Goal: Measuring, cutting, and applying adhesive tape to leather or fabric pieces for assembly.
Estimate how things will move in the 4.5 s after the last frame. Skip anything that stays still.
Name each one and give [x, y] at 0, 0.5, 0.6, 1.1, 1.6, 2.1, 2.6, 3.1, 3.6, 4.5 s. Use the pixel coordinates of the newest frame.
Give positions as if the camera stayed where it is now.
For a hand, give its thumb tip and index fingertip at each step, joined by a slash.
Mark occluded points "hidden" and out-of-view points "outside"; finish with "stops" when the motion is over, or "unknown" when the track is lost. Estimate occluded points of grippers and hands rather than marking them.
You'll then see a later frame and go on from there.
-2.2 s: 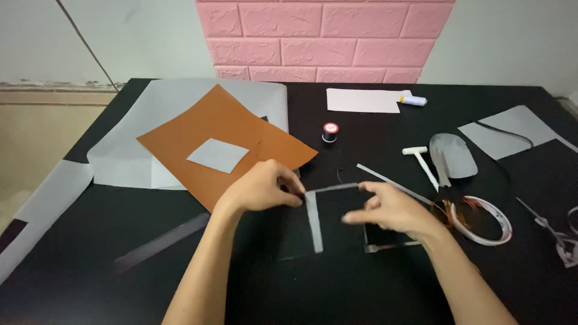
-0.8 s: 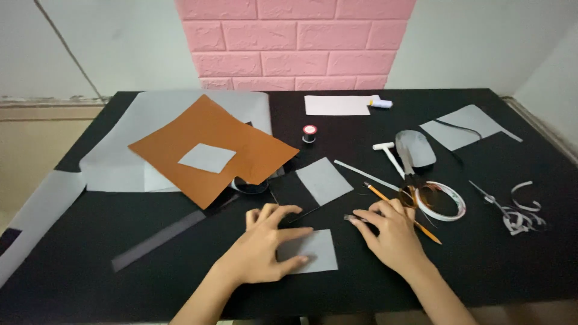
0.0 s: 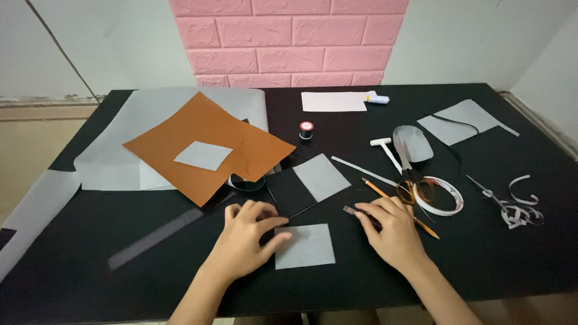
white tape roll: [437, 196] [437, 196] [437, 196] [450, 213] [363, 209] [321, 198] [312, 206] [317, 191] [315, 178] [315, 179]
metal pricking iron: [359, 215] [373, 219] stops
left hand: [288, 237]/[287, 222] [271, 213]/[276, 205] [270, 212]/[276, 203] [266, 210]/[270, 200] [290, 204]/[296, 190] [304, 207]/[315, 198] [306, 215]/[303, 214] [306, 195]/[299, 183] [309, 193]/[299, 179] [298, 187]/[297, 181]
right hand: [359, 217]/[355, 206] [424, 205]/[446, 197] [427, 212]/[434, 207] [445, 221]/[452, 227] [376, 202]/[374, 214] [340, 184]/[342, 202] [328, 197]/[339, 215] [335, 195]/[337, 211] [314, 205]/[312, 198] [316, 200]/[316, 194]

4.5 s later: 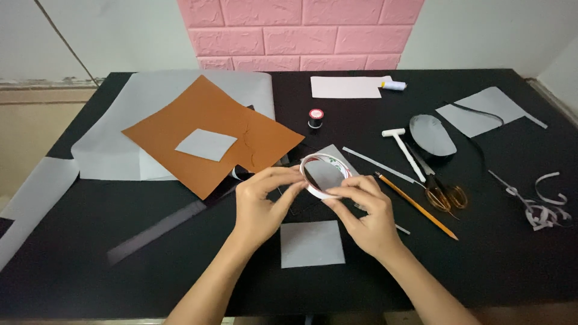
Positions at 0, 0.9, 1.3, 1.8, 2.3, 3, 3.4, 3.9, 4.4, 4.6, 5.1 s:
white tape roll: [326, 175] [360, 224] [362, 235] hidden hidden [384, 221] [384, 221] [386, 219] [328, 172] [330, 166] [317, 136]
orange-handled scissors: [432, 178] [432, 178] [432, 178] [432, 178] [432, 178] [432, 178] [432, 178] [432, 178] [433, 179] [434, 183] [442, 167]
left hand: [307, 183]/[306, 177] [282, 219]/[284, 227] [288, 260]/[272, 237] [285, 264]/[280, 236] [282, 258]/[273, 233] [355, 239]/[358, 228] [356, 229]/[352, 234] [357, 229]/[360, 236] [322, 194]/[321, 201] [326, 189]/[326, 196] [318, 168]/[321, 166]
right hand: [327, 198]/[326, 191] [367, 215]/[359, 221] [360, 246]/[352, 262] [361, 252]/[361, 264] [366, 251]/[364, 261] [376, 227]/[351, 231] [361, 228]/[351, 228] [366, 224]/[354, 220] [447, 204]/[442, 182] [437, 203]/[448, 178] [441, 202]/[434, 166]

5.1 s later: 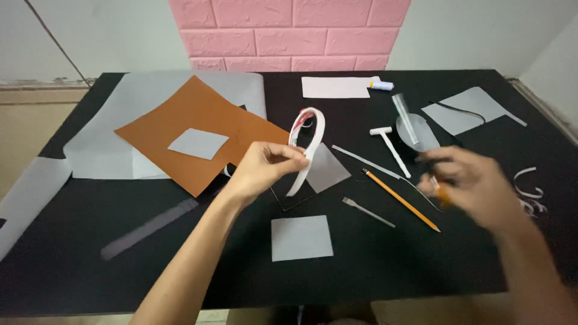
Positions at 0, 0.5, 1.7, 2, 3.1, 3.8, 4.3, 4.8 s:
white tape roll: [307, 134] [311, 135] [324, 146] [322, 137] hidden [439, 175] stops
orange-handled scissors: [424, 161] [369, 195] [367, 200] [381, 214] [429, 165] [324, 134] [341, 133] [342, 131]
short white tape strip: hidden hidden hidden [307, 182] [290, 157] [305, 157] [321, 155] [303, 152]
left hand: [308, 164]/[311, 162] [308, 170]/[309, 162] [320, 175]/[320, 167] [317, 169]/[318, 161] [283, 133]/[288, 138] [294, 141]/[300, 135] [314, 163]/[309, 129] [310, 160]/[306, 149]
right hand: [424, 194]/[419, 161] [378, 220]/[364, 188] [373, 225]/[359, 200] [400, 249]/[377, 232] [436, 184]/[441, 166] [307, 165]/[317, 144] [321, 160]/[333, 142] [323, 153]/[335, 139]

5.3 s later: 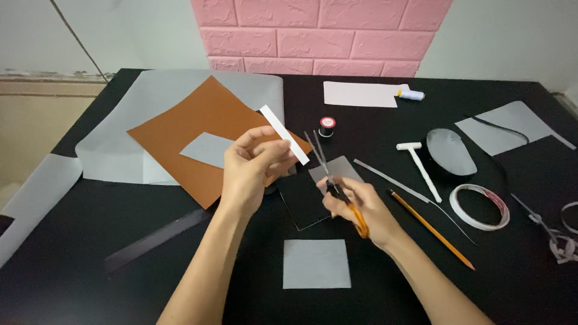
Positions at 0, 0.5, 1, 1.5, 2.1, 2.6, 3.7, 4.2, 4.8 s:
orange-handled scissors: [331, 182] [324, 191] stops
short white tape strip: [284, 135] [291, 139] stops
left hand: [287, 145]/[277, 132] [293, 148]/[283, 133] [296, 150]/[286, 134] [295, 151]/[286, 133] [299, 153]/[289, 134] [296, 154]/[289, 134] [298, 153]/[290, 135] [297, 152]/[287, 133] [296, 152]/[286, 132]
right hand: [323, 198]/[321, 188] [314, 210]/[312, 192] stops

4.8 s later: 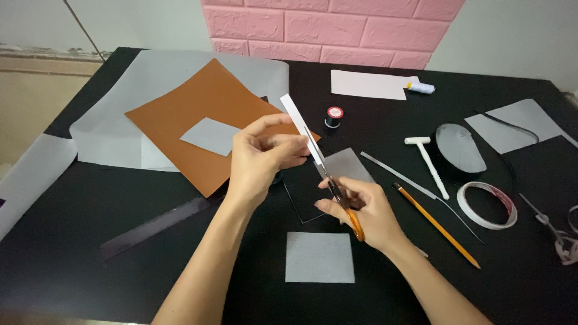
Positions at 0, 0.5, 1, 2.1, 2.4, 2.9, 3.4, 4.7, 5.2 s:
short white tape strip: [303, 129] [303, 128] [306, 128] [304, 129] [303, 130] [303, 132] [302, 126] [327, 150] [327, 151]
left hand: [306, 142]/[295, 121] [305, 140]/[294, 120] [307, 136]/[303, 132] [303, 135]/[301, 135] [303, 135]/[301, 136] [303, 135]/[302, 136] [301, 135]/[305, 137] [327, 154]/[326, 154] [326, 147]/[327, 153]
right hand: [318, 204]/[320, 187] [318, 204]/[322, 190] [318, 202]/[321, 187] [314, 204]/[319, 188] [313, 205]/[318, 189] [316, 204]/[318, 190] [320, 200]/[318, 190] [319, 191]/[326, 196] [320, 191]/[328, 198]

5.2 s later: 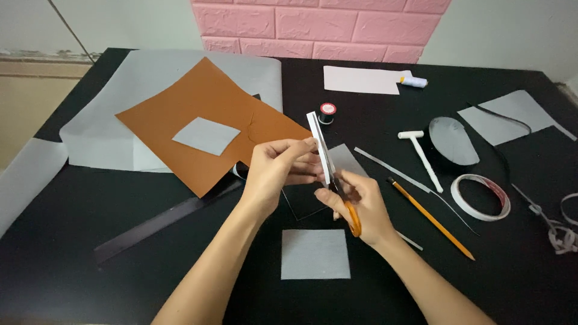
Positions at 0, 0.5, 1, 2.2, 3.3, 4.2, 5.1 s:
short white tape strip: [319, 148] [312, 150] [311, 150] [311, 150] [311, 151] [313, 154] [321, 160]
left hand: [317, 143]/[319, 150] [306, 138]/[305, 138] [305, 137]/[305, 138] [303, 135]/[304, 139] [302, 136]/[305, 142] [307, 137]/[308, 145] [321, 152]/[323, 154]
right hand: [312, 189]/[321, 195] [310, 196]/[314, 185] [311, 196]/[315, 187] [308, 199]/[313, 186] [306, 197]/[316, 202] [312, 191]/[315, 190] [309, 188]/[329, 205]

